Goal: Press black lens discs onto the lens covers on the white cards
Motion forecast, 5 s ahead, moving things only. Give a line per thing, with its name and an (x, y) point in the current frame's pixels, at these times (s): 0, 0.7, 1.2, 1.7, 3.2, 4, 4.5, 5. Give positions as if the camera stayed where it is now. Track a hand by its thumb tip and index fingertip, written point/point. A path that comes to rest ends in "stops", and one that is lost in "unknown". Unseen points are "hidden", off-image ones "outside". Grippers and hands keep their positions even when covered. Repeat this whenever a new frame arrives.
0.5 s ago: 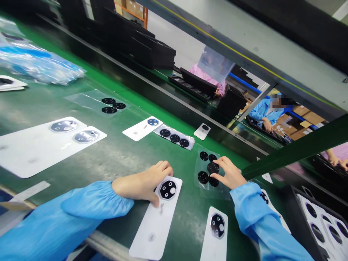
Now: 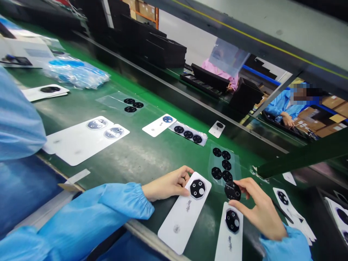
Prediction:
white phone-back card with lens cover: (185, 212) (203, 219) (204, 219) (203, 219) (205, 222) (205, 222) (206, 221) (200, 217)
black lens disc: (233, 191) (232, 202) (232, 200) (230, 200) (215, 196) (214, 196) (213, 196) (209, 193)
left hand: (192, 194)/(195, 176) (209, 193)/(204, 188) (209, 192)/(204, 189) (209, 192)/(204, 188) (211, 196)/(210, 189) (212, 195)/(210, 189) (211, 194)/(209, 189) (206, 186)/(204, 188)
right hand: (231, 200)/(234, 184) (229, 215)/(235, 194) (229, 213)/(235, 192) (227, 211)/(234, 192) (213, 206)/(215, 188) (211, 206)/(214, 190) (211, 206)/(214, 193) (207, 202)/(210, 186)

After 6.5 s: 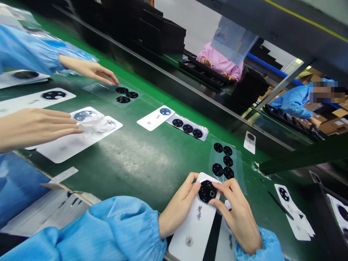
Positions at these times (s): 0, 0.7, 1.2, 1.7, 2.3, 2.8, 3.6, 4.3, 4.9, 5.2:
white phone-back card with lens cover: (195, 218) (194, 219) (195, 219) (197, 218) (196, 219) (196, 222) (196, 225) (202, 228) (197, 225) (202, 224)
black lens disc: (207, 191) (208, 193) (207, 191) (209, 190) (209, 191) (208, 191) (211, 194) (215, 200) (212, 195) (215, 193)
left hand: (204, 181)/(206, 183) (204, 184)/(206, 185) (205, 183)/(205, 184) (214, 197)/(207, 180) (214, 201)/(207, 180) (215, 199)/(209, 185) (220, 205)/(220, 189) (224, 188)/(213, 193) (219, 180)/(220, 191) (220, 179)/(214, 185)
right hand: (214, 196)/(211, 185) (212, 199)/(212, 189) (221, 190)/(217, 190) (221, 188)/(221, 193) (220, 191)/(223, 196) (220, 188)/(217, 186) (222, 190)/(218, 187) (220, 186)/(221, 192) (228, 183)/(216, 184) (226, 185)/(219, 182)

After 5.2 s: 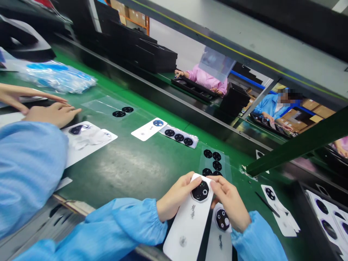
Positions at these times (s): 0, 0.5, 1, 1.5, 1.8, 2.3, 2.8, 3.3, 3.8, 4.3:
white phone-back card with lens cover: hidden (194, 201) (193, 190) (188, 187) (185, 183) (184, 184) (189, 187) (220, 135) (225, 141) (225, 141)
black lens disc: (200, 190) (203, 180) (200, 172) (196, 169) (193, 167) (192, 167) (194, 166) (220, 129) (224, 136) (224, 136)
white phone-back card with lens cover: (220, 240) (220, 240) (220, 240) (220, 240) (220, 240) (220, 240) (220, 240) (220, 240) (220, 240) (206, 225)
left hand: (205, 177)/(200, 184) (203, 182)/(202, 182) (204, 192)/(203, 181) (203, 195)/(200, 181) (201, 191)/(200, 179) (200, 178)/(198, 180) (200, 166)/(189, 174) (214, 189)/(214, 179) (219, 230)/(228, 208) (209, 196)/(206, 188)
right hand: (209, 181)/(205, 182) (209, 181)/(207, 181) (208, 180)/(207, 181) (206, 179)/(205, 181) (205, 178)/(204, 180) (205, 178)/(204, 181) (203, 182)/(204, 184) (226, 136)/(225, 138) (227, 155)/(227, 154) (218, 184)/(219, 172)

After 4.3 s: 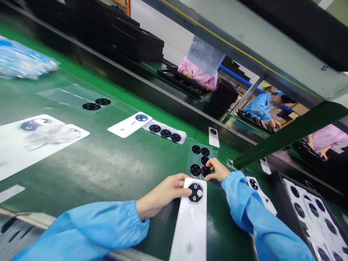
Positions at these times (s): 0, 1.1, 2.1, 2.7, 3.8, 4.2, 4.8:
white phone-back card with lens cover: (191, 223) (175, 213) (175, 212) (174, 214) (174, 216) (174, 216) (174, 213)
black lens disc: (206, 172) (205, 171) (205, 170) (208, 170) (181, 186) stops
left hand: (195, 194)/(193, 185) (183, 174)/(178, 185) (183, 174)/(179, 184) (183, 174)/(178, 184) (184, 175)/(181, 185) stops
right hand: (206, 180)/(207, 168) (208, 178)/(207, 167) (209, 177)/(206, 166) (211, 177)/(211, 168) (189, 199)/(188, 184) stops

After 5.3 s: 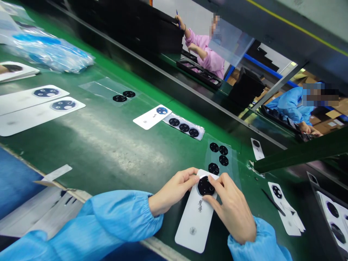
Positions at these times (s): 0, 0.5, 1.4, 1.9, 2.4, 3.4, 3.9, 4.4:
white phone-back card with lens cover: (197, 211) (193, 209) (192, 207) (192, 207) (191, 209) (194, 209) (192, 212) (190, 214)
left hand: (205, 177)/(206, 180) (205, 178)/(203, 177) (203, 176)/(203, 177) (204, 180)/(206, 176) (203, 178)/(206, 173) (207, 190)/(206, 177) (209, 194)/(204, 175) (208, 194)/(203, 179)
right hand: (208, 192)/(208, 179) (205, 189)/(206, 176) (210, 191)/(207, 180) (211, 189)/(209, 179) (211, 185)/(210, 175) (216, 180)/(215, 182) (214, 181)/(214, 185) (213, 182)/(213, 189)

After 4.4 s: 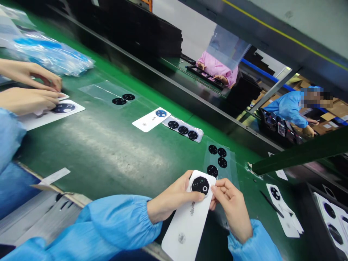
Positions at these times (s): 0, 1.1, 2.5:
white phone-back card with lens cover: (189, 217) (187, 220) (206, 194)
black lens disc: (200, 186) (201, 193) (206, 168)
left hand: (207, 196)/(202, 182) (211, 179)/(197, 184) (209, 172)/(204, 167)
right hand: (212, 184)/(212, 191) (208, 180)/(212, 195) (217, 202)/(214, 200)

